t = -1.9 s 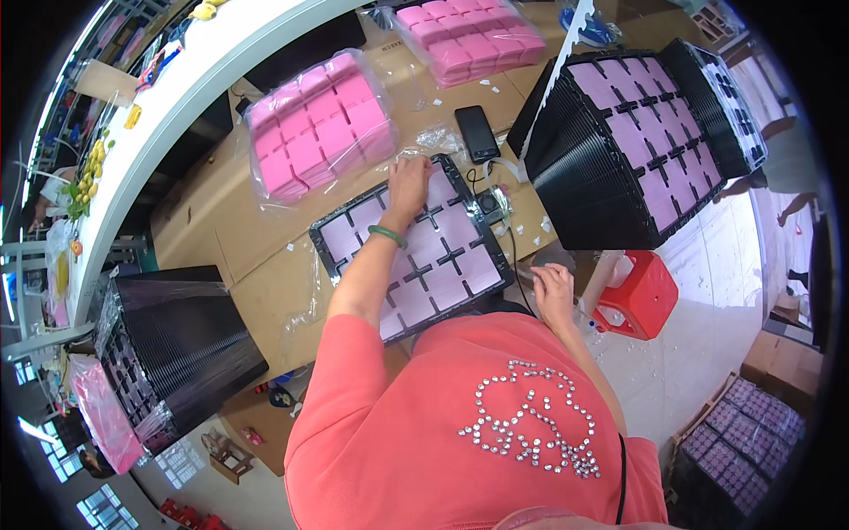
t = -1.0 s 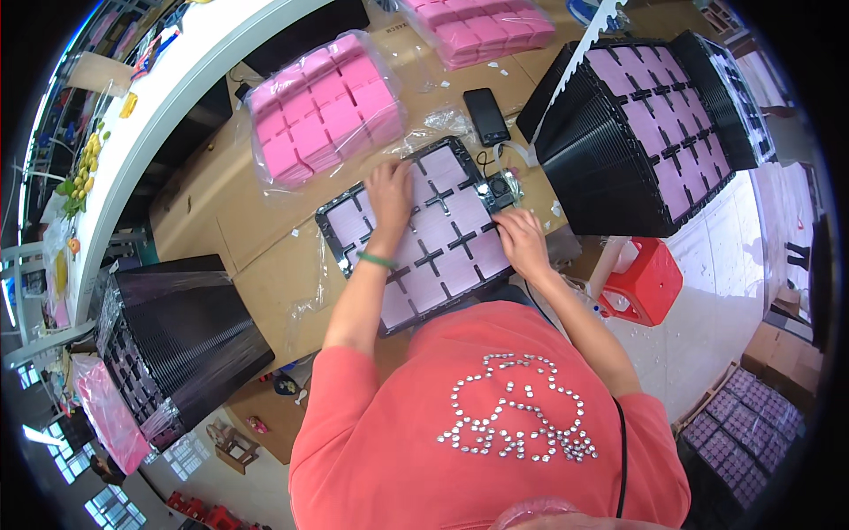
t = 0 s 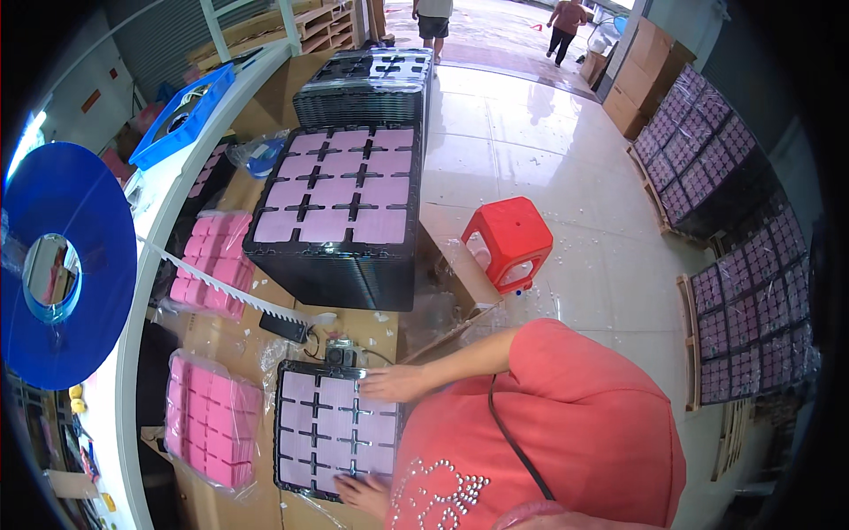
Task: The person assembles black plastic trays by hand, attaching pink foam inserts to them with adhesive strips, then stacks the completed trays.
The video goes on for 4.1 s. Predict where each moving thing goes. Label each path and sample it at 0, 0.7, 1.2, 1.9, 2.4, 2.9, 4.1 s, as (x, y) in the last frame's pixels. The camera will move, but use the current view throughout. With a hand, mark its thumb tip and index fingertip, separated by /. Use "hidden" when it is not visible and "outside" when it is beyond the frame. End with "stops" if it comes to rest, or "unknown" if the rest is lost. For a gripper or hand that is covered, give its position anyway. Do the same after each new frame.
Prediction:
left hand: (360, 475)/(336, 475) (396, 484)/(376, 483) (384, 470)/(366, 469) (374, 478)/(357, 475) (393, 488)/(372, 490) (390, 488)/(370, 491) (375, 480)/(366, 477)
right hand: (382, 403)/(363, 394) (394, 412)/(380, 402) (510, 133)/(503, 139) (530, 107)/(520, 119) (555, 192)/(543, 202) (641, 273)/(627, 277) (441, 129)/(444, 158)

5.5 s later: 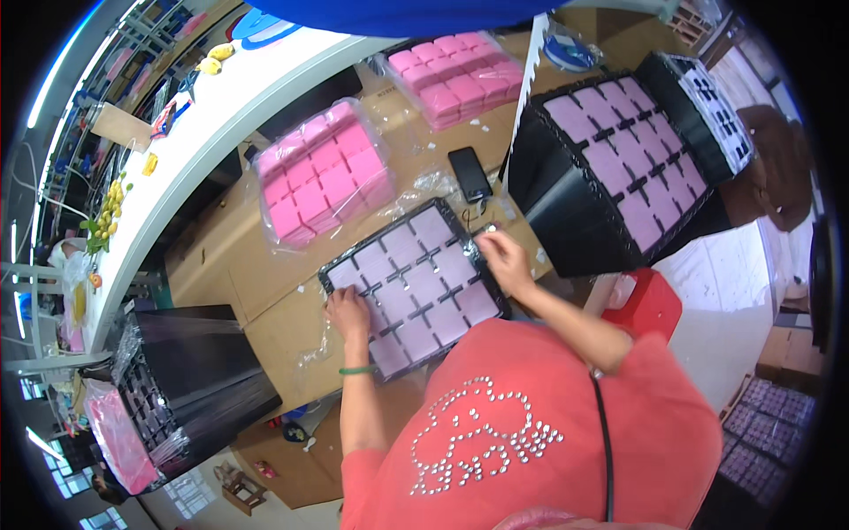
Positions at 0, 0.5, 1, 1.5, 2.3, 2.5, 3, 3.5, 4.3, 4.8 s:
thin clear plastic strip: hidden (449, 290) (460, 305) (483, 219) (436, 323) (422, 308) hidden hidden hidden hidden
left hand: (358, 296)/(354, 286) (443, 296)/(440, 287) (442, 293)/(431, 304) (411, 294)/(403, 307) (413, 338)/(406, 344) (389, 343)/(382, 340) (371, 286)/(351, 271) (404, 363)/(386, 343) (364, 340)/(361, 331) (344, 351)/(340, 337)
right hand: (480, 244)/(483, 246) (456, 295)/(468, 300) (489, 323)/(511, 337) (599, 235)/(620, 297) (498, 446)/(480, 422) (482, 275)/(476, 265) (442, 257)/(439, 220) (484, 318)/(479, 285) (463, 277)/(457, 276) (505, 263)/(500, 268)

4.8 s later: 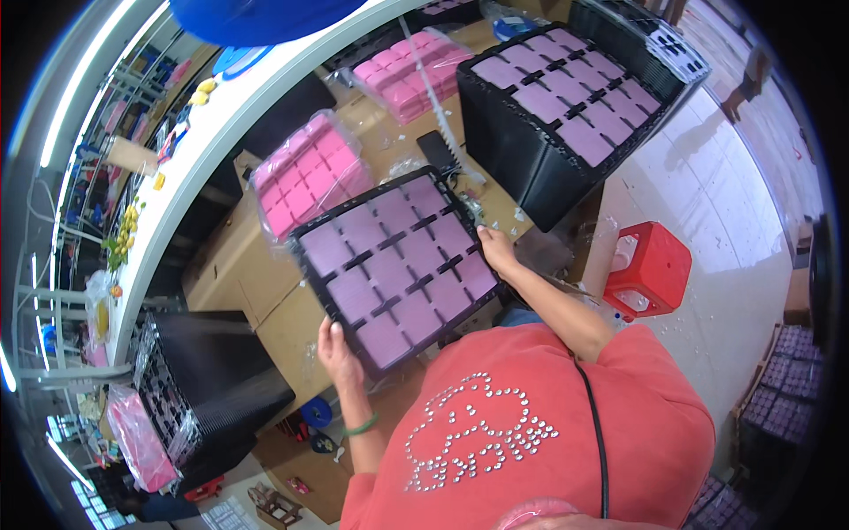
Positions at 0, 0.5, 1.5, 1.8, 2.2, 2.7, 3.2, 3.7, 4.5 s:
black plastic tray with pink foam inserts: (398, 268) (528, 143) (564, 93) stops
long white notched adhesive strip: (432, 99) (432, 99) (432, 99) (407, 91) (393, 129) (411, 144) (441, 149) (381, 156) (437, 153)
torn length of white backing paper: hidden hidden hidden hidden hidden hidden (503, 227) (556, 237) hidden
left hand: (334, 328)/(330, 316) (425, 273)/(425, 264) (527, 126)/(509, 128) (468, 165)/(449, 173) (453, 194)/(450, 181) (455, 267)/(456, 264) (474, 252)/(477, 252) (429, 263)/(433, 261) (459, 287)/(465, 293)
right hand: (479, 228)/(477, 236) (705, 154)/(682, 131) (604, 46)/(618, 65) (636, 110)/(626, 98) (550, 236)/(538, 239) (470, 265)/(460, 264) (481, 265)/(479, 272) (596, 231)/(593, 229) (475, 271)/(464, 274)

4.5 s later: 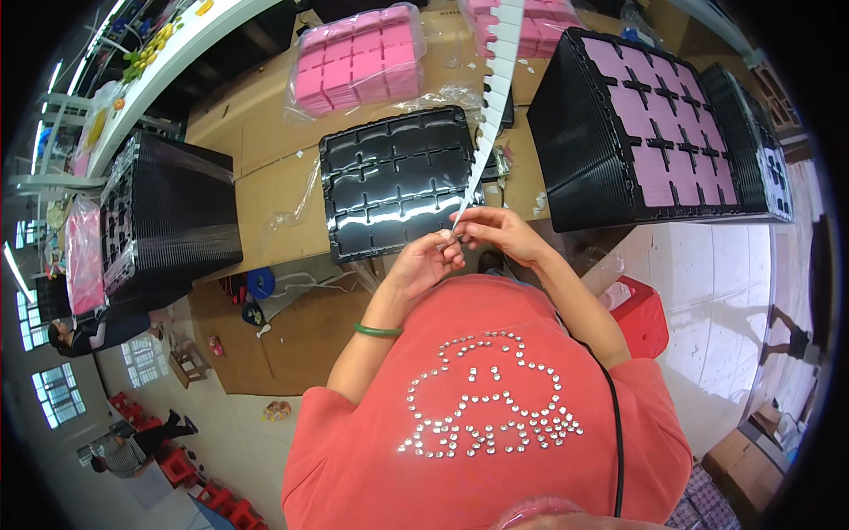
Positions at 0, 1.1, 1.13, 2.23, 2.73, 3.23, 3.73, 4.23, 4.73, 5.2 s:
long white notched adhesive strip: (497, 93) (430, 107) (429, 110) (426, 117) (438, 115) (439, 113) (443, 115) (481, 106) (412, 85) (452, 75)
left hand: (444, 234)/(447, 242) (391, 237)/(397, 245) (392, 237)/(398, 245) (397, 235)/(402, 243) (404, 233)/(408, 242) (408, 232)/(411, 240) (411, 233)/(415, 241) (427, 239)/(432, 247) (387, 237)/(393, 241) (386, 227)/(394, 233)
right hand: (469, 227)/(457, 224) (466, 206)/(470, 203) (465, 205)/(470, 203) (468, 206)/(471, 204) (467, 207)/(470, 205) (469, 207)/(470, 206) (514, 228)/(519, 228) (455, 222)/(449, 217) (463, 158)/(465, 160) (473, 131)/(478, 127)

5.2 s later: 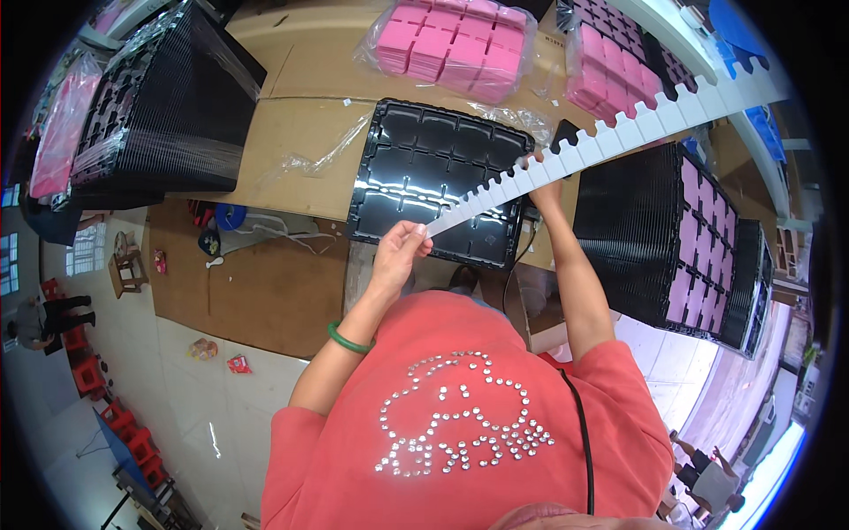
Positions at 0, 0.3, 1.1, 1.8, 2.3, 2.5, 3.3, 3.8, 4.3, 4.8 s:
long white notched adhesive strip: (604, 143) (607, 142) (634, 96) (637, 129) (651, 143) (662, 149) (597, 207) (551, 175) (535, 167) (542, 164)
left hand: (422, 228)/(426, 236) (450, 217)/(451, 215) (500, 170)/(493, 164) (506, 166)/(502, 157) (503, 182)/(504, 170) (510, 178)/(507, 160) (427, 227)/(436, 239) (408, 249)/(410, 257) (404, 240)/(406, 249) (404, 240)/(405, 249)
right hand: (527, 162)/(531, 160) (557, 299)/(563, 298) (512, 154)/(516, 154) (505, 148)/(507, 147) (514, 163)/(510, 155) (520, 161)/(521, 155) (454, 224)/(446, 217) (413, 127)/(417, 126) (410, 129)/(412, 127) (452, 149)/(456, 151)

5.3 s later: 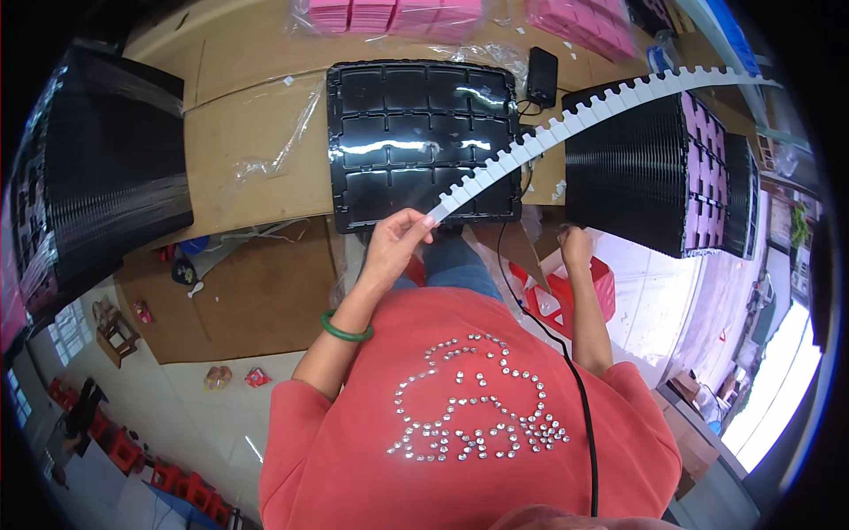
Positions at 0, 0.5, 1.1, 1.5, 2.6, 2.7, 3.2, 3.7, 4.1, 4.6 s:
long white notched adhesive strip: (584, 117) (586, 127) (569, 182) (541, 165) (588, 172) (599, 173) (590, 78) (647, 106) (671, 120) (671, 120)
left hand: (427, 221)/(433, 227) (431, 229)/(440, 240) (429, 265)/(432, 274) (420, 259)/(424, 268) (455, 257)/(459, 264) (460, 259)/(465, 265) (456, 202)/(457, 194) (473, 69)/(473, 59) (365, 20)/(369, 9) outside
right hand: (561, 232)/(568, 232) (459, 210)/(449, 204) (378, 183)/(380, 180) (373, 177)/(375, 176) (367, 187)/(371, 186) (371, 187)/(375, 185) (527, 207)/(530, 206) (525, 102)/(523, 96) (427, 20)/(424, 10) (427, 12)/(428, 2)

